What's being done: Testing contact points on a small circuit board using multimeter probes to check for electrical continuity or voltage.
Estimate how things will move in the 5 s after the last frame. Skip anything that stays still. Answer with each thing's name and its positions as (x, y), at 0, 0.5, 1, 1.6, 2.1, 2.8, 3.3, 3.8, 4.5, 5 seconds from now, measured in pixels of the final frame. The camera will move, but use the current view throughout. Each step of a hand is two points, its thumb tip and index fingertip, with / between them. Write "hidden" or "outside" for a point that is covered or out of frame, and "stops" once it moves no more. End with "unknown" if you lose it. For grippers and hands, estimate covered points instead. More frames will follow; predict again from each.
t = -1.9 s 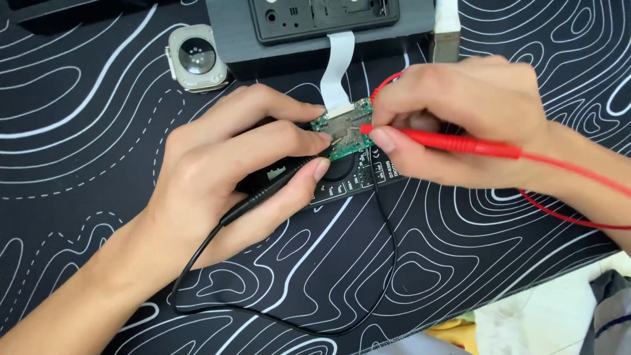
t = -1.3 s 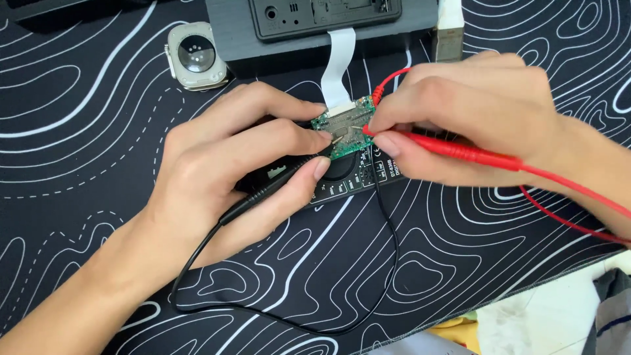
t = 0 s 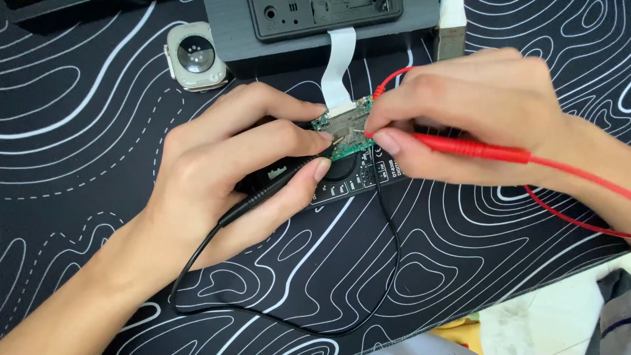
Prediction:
red multimeter probe: (446, 145) (443, 150) (443, 154) (449, 139) (451, 109) (450, 111) (446, 150) (449, 139) (439, 139) (442, 130)
right hand: (379, 125)/(368, 133) (383, 130)/(365, 144) (381, 139)/(370, 154) (379, 121)/(371, 131) (374, 113)/(374, 116) (372, 121)/(372, 118) (384, 138)/(371, 128) (377, 151)/(366, 126) (373, 150)/(355, 123) (377, 144)/(364, 123)

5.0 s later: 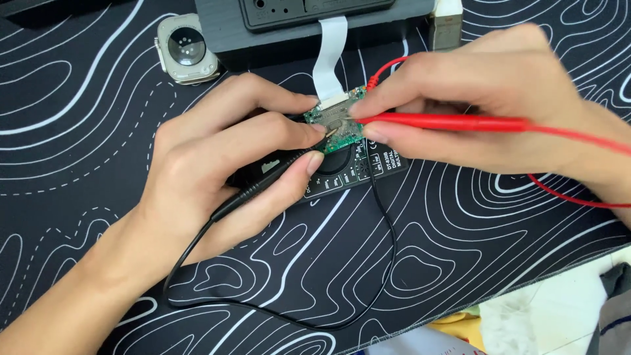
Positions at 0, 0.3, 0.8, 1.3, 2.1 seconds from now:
red multimeter probe: (438, 121) (440, 120) (434, 117) (435, 116) (465, 105)
right hand: (372, 136)/(358, 115) (372, 134)/(359, 117) (365, 130)/(355, 116) (366, 125)/(360, 116) (389, 123)/(383, 116)

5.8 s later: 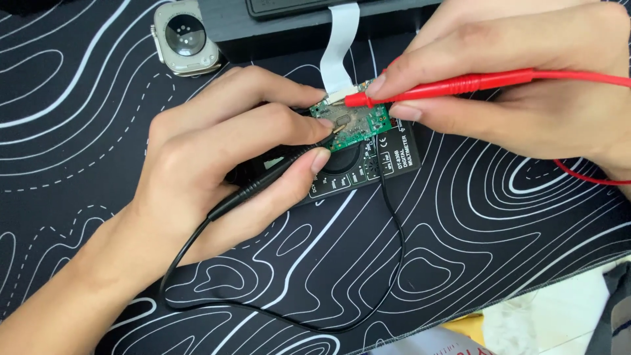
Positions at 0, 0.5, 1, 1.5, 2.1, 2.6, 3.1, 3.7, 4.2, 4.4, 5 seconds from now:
red multimeter probe: hidden (449, 79) (464, 76) (458, 78) (435, 88) (442, 82) (459, 66) (473, 60) (473, 58) (488, 44) (471, 60)

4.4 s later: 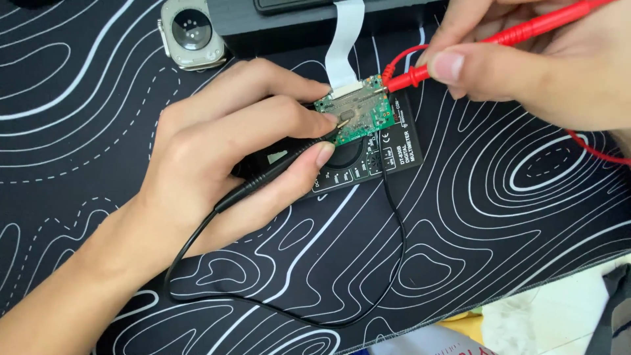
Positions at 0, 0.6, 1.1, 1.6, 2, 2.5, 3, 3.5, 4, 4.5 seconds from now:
red multimeter probe: (487, 43) (470, 59) (476, 54) (492, 44) (470, 58) (470, 57) (442, 76) (448, 83) (459, 81) (498, 65)
right hand: (428, 56)/(433, 70) (417, 65)/(419, 70) (423, 65)/(425, 70) (431, 61)/(433, 69) (419, 69)/(418, 68) (415, 68)/(415, 70) (398, 86)/(398, 80) (393, 95)/(388, 85) (408, 94)/(406, 79) (444, 73)/(438, 64)

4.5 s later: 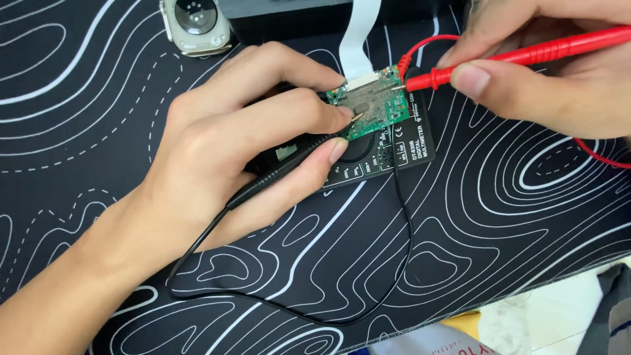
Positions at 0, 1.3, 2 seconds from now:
red multimeter probe: (513, 59) (453, 92) (501, 64)
right hand: (456, 67)/(450, 58) (394, 102)/(399, 96) (440, 72)/(439, 71)

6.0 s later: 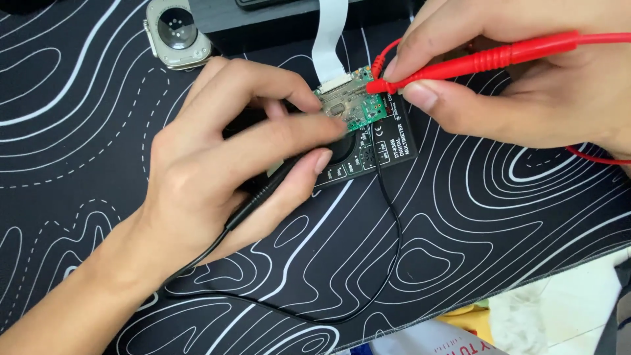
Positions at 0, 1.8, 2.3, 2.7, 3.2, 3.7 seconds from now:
left hand: (323, 145)/(335, 124) (314, 144)/(313, 140) (314, 146)/(314, 145) (316, 146)/(317, 145) (317, 154)/(319, 149) (323, 151)/(324, 143)

